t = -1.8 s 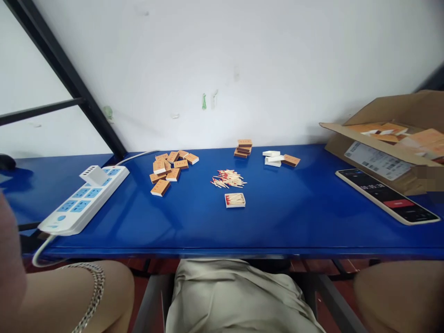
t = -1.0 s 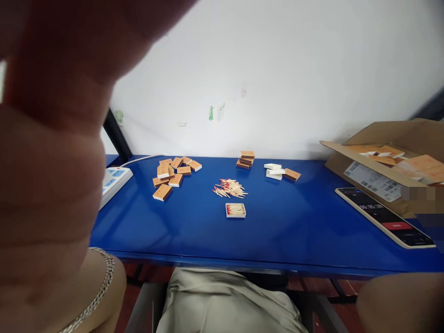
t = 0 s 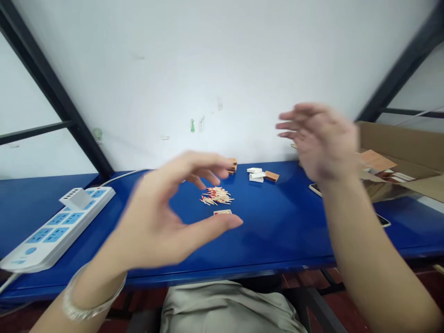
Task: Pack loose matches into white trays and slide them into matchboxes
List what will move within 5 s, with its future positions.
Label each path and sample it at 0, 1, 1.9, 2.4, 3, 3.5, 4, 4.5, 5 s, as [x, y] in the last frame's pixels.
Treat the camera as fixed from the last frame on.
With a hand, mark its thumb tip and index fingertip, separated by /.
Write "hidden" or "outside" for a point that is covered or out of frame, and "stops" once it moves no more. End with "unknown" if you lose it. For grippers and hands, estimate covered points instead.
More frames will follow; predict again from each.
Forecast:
white tray filled with matches: [223, 213] [219, 213] [212, 205] [215, 209] stops
orange matchbox sleeve: [234, 161] [238, 160] [233, 193] [231, 208] [232, 211] [237, 211] [239, 214] stops
left hand: [233, 220]/[228, 165] [222, 222]/[226, 204] [213, 214]/[215, 198] [218, 220]/[218, 202] [218, 219]/[219, 203] [215, 217]/[219, 203] [217, 217]/[217, 215] stops
right hand: [307, 119]/[292, 110] [232, 161]/[231, 157] [238, 201]/[230, 188] [239, 221]/[230, 206] [242, 226]/[230, 208] [247, 223]/[232, 204] [226, 218]/[221, 217] [230, 210]/[224, 210] [223, 214]/[221, 215]

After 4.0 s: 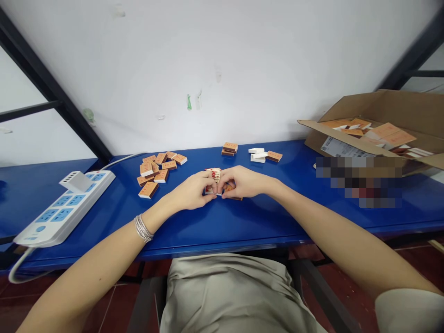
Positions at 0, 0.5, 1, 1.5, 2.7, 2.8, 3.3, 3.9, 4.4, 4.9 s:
left hand: [215, 196]/[215, 195] [214, 192]/[214, 192] [216, 193]/[216, 193] [216, 192]/[218, 195] [217, 191]/[217, 193] [218, 191]/[217, 193] [215, 193]/[219, 194] [219, 192]/[219, 194] [219, 192]/[220, 194] [219, 196]/[217, 179]
right hand: [224, 197]/[219, 196] [228, 190]/[222, 190] [221, 193]/[219, 194] [220, 194]/[219, 195] [220, 193]/[220, 195] [220, 193]/[219, 196] [223, 190]/[223, 184] [221, 190]/[219, 187] [220, 190]/[220, 187] [222, 194]/[225, 189]

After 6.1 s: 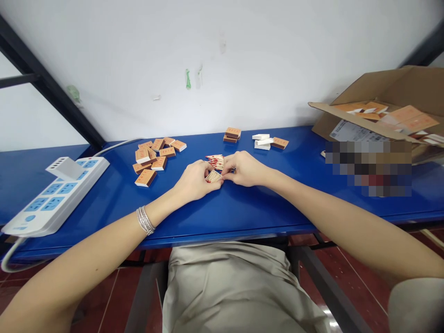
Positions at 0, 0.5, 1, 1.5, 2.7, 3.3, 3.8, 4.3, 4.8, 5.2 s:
white tray filled with matches: [214, 177] [214, 180] [216, 182] [218, 183] [218, 177] [218, 175] [219, 172] [218, 168] [218, 165] [217, 165]
orange matchbox sleeve: [241, 178] [241, 178] [239, 176] [239, 181] [239, 173] [238, 171] [236, 168] [236, 165] [234, 162] [232, 162]
left hand: [222, 182]/[213, 176] [229, 197]/[209, 176] [231, 194]/[211, 179] [232, 194]/[212, 179] [225, 191]/[216, 170] [218, 186]/[222, 168] [217, 184]/[221, 163] [216, 180]/[217, 161] [216, 176]/[214, 156] [218, 174]/[215, 154]
right hand: [226, 176]/[224, 181] [229, 173]/[231, 168] [238, 187]/[231, 173] [225, 174]/[223, 177] [240, 181]/[232, 171] [236, 183]/[233, 171] [234, 179]/[230, 167] [231, 176]/[229, 164] [229, 173]/[226, 161] [227, 172]/[224, 162]

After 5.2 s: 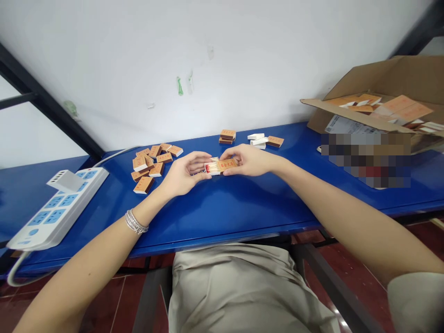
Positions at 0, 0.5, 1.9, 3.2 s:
orange matchbox sleeve: [228, 165] [220, 166] [273, 137] [278, 135]
empty white tray: [260, 141] [260, 141] [260, 141] [226, 172]
left hand: [214, 178]/[210, 158] [217, 178]/[213, 157] [205, 174]/[201, 166] [204, 174]/[199, 171]
right hand: [224, 175]/[220, 165] [214, 176]/[213, 166] [265, 134]/[267, 130] [233, 178]/[222, 167]

